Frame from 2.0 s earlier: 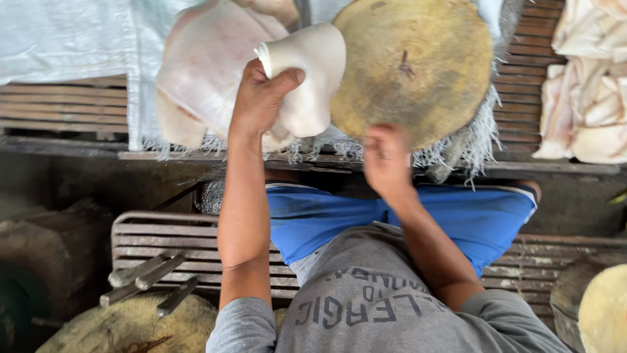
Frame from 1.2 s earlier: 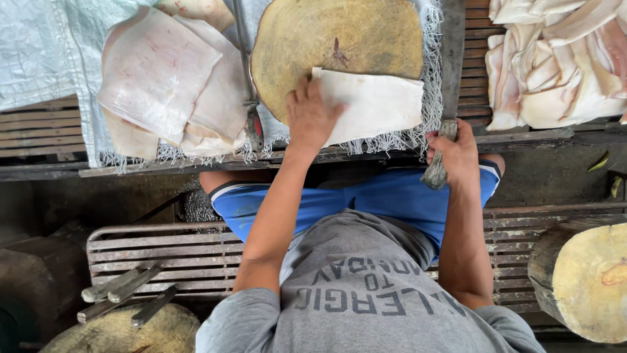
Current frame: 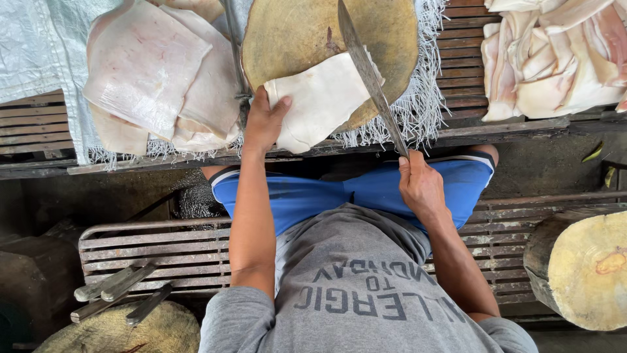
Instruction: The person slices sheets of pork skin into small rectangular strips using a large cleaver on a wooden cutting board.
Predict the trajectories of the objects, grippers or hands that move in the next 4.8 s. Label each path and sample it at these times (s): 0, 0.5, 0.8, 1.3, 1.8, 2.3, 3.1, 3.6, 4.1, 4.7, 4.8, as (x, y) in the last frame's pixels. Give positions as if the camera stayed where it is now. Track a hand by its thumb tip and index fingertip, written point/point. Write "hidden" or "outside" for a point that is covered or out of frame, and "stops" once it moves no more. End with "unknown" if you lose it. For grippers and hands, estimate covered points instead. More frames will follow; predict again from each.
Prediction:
long steel cleaver: (375, 90) (528, 96) (376, 95) (393, 106) (376, 82) (372, 79) (340, 76) (346, 85) (337, 87) (387, 75) (385, 76)
folded white pork skin sheet: (321, 98) (324, 99) (324, 97) (339, 100) (319, 99) (322, 95) (320, 97) (303, 93) (295, 108) (343, 87) (342, 85)
wide pork skin strip: hidden hidden hidden hidden hidden hidden (339, 65) (339, 65) (339, 65) (376, 37) (368, 39)
left hand: (290, 97)/(279, 80) (291, 99)/(282, 90) (292, 104)/(279, 91) (306, 94)/(298, 86) (289, 95)/(279, 92) (292, 92)/(278, 86) (299, 76)/(290, 69) (282, 91)/(275, 85) (276, 94)/(271, 91) (322, 75)/(311, 72) (328, 82)/(313, 77)
right hand: (402, 158)/(408, 155) (435, 169)/(446, 166) (411, 173)/(423, 176) (421, 166)/(432, 167) (399, 155)/(406, 154) (404, 156)/(412, 151) (368, 134)/(377, 128) (384, 154)/(397, 152) (373, 146)/(386, 144) (402, 143)/(412, 144) (401, 143)/(411, 145)

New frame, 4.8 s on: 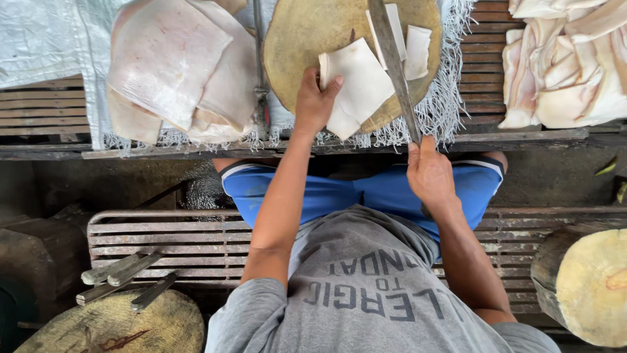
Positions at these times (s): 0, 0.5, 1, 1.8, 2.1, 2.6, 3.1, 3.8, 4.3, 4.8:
long steel cleaver: (398, 76) (377, 78) (367, 70) (377, 87) (351, 88) (447, 81) (360, 92) (372, 114) (368, 102) (375, 99)
folded white pork skin sheet: (355, 84) (348, 89) (339, 78) (341, 82) (340, 80) (344, 94) (342, 91) (338, 100) (336, 105) (336, 100)
left hand: (340, 80)/(326, 75) (331, 90)/(314, 77) (335, 95)/(326, 77) (330, 82)/(305, 64) (328, 94)/(305, 74) (327, 86)/(305, 72) (336, 91)/(304, 58) (339, 87)/(326, 64) (328, 97)/(315, 87) (326, 93)/(312, 83)
right hand: (412, 145)/(422, 146) (410, 146)/(420, 147) (400, 150)/(413, 145) (403, 159)/(414, 160) (383, 149)/(394, 150) (415, 150)/(424, 158) (390, 151)/(402, 150) (403, 173)/(413, 171) (401, 160)/(412, 159) (409, 163)/(423, 164)

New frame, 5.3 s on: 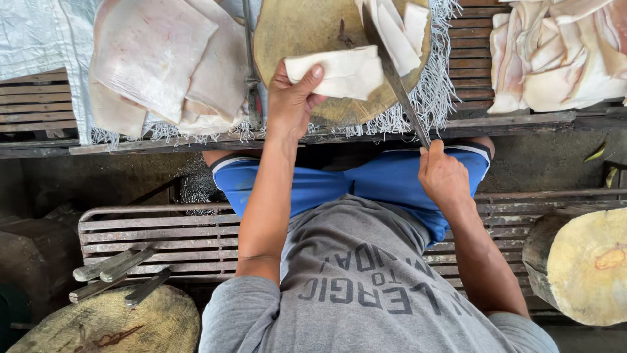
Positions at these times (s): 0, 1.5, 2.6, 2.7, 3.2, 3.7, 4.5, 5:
long steel cleaver: (399, 86) (393, 85) (407, 77) (404, 75) (368, 82) (364, 104) (369, 81) (368, 82)
folded white pork skin sheet: (336, 73) (336, 90) (334, 91) (337, 95) (345, 99) (348, 111) (352, 90) (361, 103)
wide pork skin strip: (397, 29) (399, 44) stops
left hand: (317, 71)/(310, 64) (320, 117)/(309, 87) (332, 117)/(309, 90) (344, 117)/(310, 90) (356, 117)/(329, 98) (359, 117)/(338, 104) (355, 108)/(321, 79) (358, 96)/(331, 58)
right hand: (422, 152)/(433, 154) (418, 160)/(425, 132) (423, 156)/(436, 127) (418, 157)/(433, 126) (403, 167)/(406, 136) (406, 174)/(401, 142) (400, 166)/(401, 131) (398, 159)/(399, 124)

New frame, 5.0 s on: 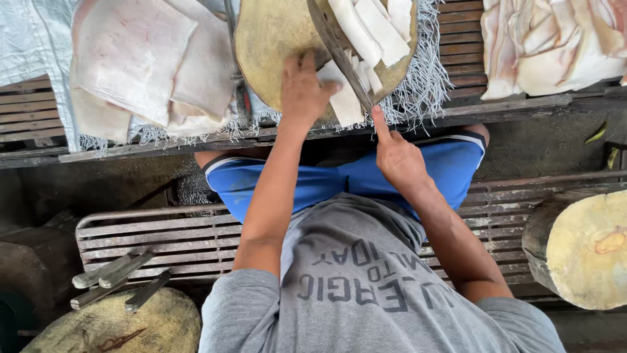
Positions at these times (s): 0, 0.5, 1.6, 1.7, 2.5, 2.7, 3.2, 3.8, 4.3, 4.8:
long steel cleaver: (348, 71) (339, 63) (385, 71) (381, 71) (351, 90) (353, 93) (365, 89) (342, 85) (387, 74) (360, 72)
folded white pork skin sheet: (342, 93) (341, 99) (263, 64) (263, 64) (266, 66) (273, 81) (293, 83) (314, 103) (315, 98) (313, 94)
left hand: (339, 86)/(306, 48) (334, 84)/(329, 71) (313, 77)/(326, 51) (320, 88)/(320, 63) (298, 110)/(289, 75) (282, 92)/(267, 31) (293, 72)/(282, 60) (306, 130)/(289, 99) (315, 120)/(292, 95) (316, 114)/(295, 87)
right hand: (384, 148)/(383, 112) (377, 137)/(375, 101) (406, 146)/(417, 110) (404, 146)/(413, 110) (394, 163)/(391, 135) (396, 174)/(397, 145) (404, 164)/(404, 133) (381, 155)/(381, 125) (397, 155)/(409, 132) (400, 154)/(403, 124)

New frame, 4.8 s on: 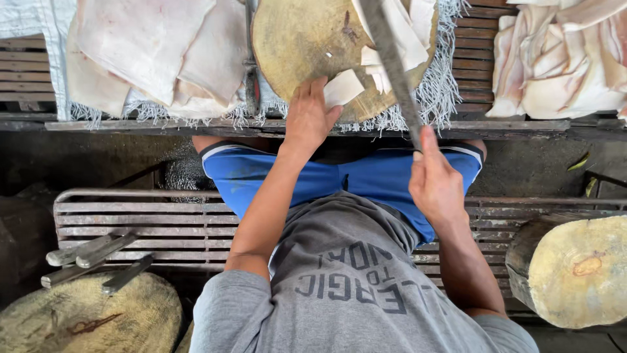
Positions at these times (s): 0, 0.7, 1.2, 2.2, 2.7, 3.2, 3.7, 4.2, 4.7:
long steel cleaver: (396, 74) (410, 77) (396, 75) (354, 89) (451, 85) (461, 80) (426, 88) (393, 79) (383, 91)
narrow pork skin strip: (385, 30) (385, 30) (385, 30) (385, 30) (385, 30) (404, 24) (352, 1) (360, 86) (356, 93)
left hand: (339, 110)/(324, 79) (342, 113)/(324, 76) (338, 108)/(323, 81) (331, 111)/(321, 88) (398, 90)/(376, 41) (383, 40)/(393, 6) (359, 15)/outside (349, 95)/(347, 83) (339, 115)/(336, 93)
right hand: (419, 160)/(430, 131) (419, 162)/(434, 139) (417, 161)/(428, 133) (399, 169)/(397, 138) (445, 156)/(466, 128) (451, 156)/(473, 128) (444, 163)/(452, 135) (413, 154)/(421, 123) (416, 160)/(418, 155)

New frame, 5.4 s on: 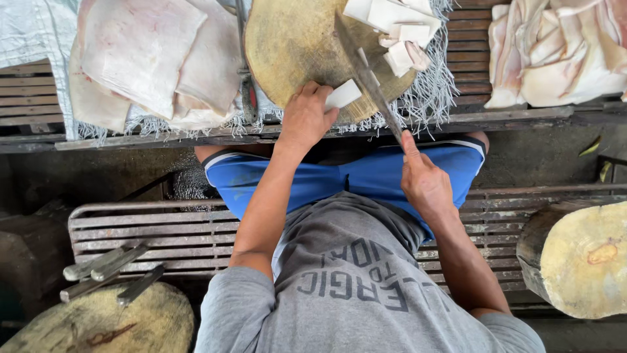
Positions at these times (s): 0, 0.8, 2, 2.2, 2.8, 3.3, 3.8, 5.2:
long steel cleaver: (371, 86) (415, 83) (385, 101) (374, 126) (415, 76) (405, 67) (369, 91) (367, 84)
rectangular pork skin strip: (361, 10) (361, 10) (361, 10) (363, 9) (375, 6) (344, 81) (341, 84) (328, 91)
narrow pork skin strip: (341, 96) (344, 96) (351, 96) (359, 85) hidden hidden hidden hidden
left hand: (335, 112)/(330, 96) (339, 117)/(329, 88) (329, 26)/(332, 4) (356, 4)/outside (371, 3)/outside (334, 80)/(330, 63) (327, 110)/(322, 77) (333, 107)/(317, 84)
right hand: (406, 165)/(406, 135) (418, 168)/(430, 143) (414, 181)/(421, 151) (413, 189)/(412, 159) (435, 153)/(445, 123) (418, 146)/(431, 117) (409, 162)/(408, 131) (406, 162)/(409, 133)

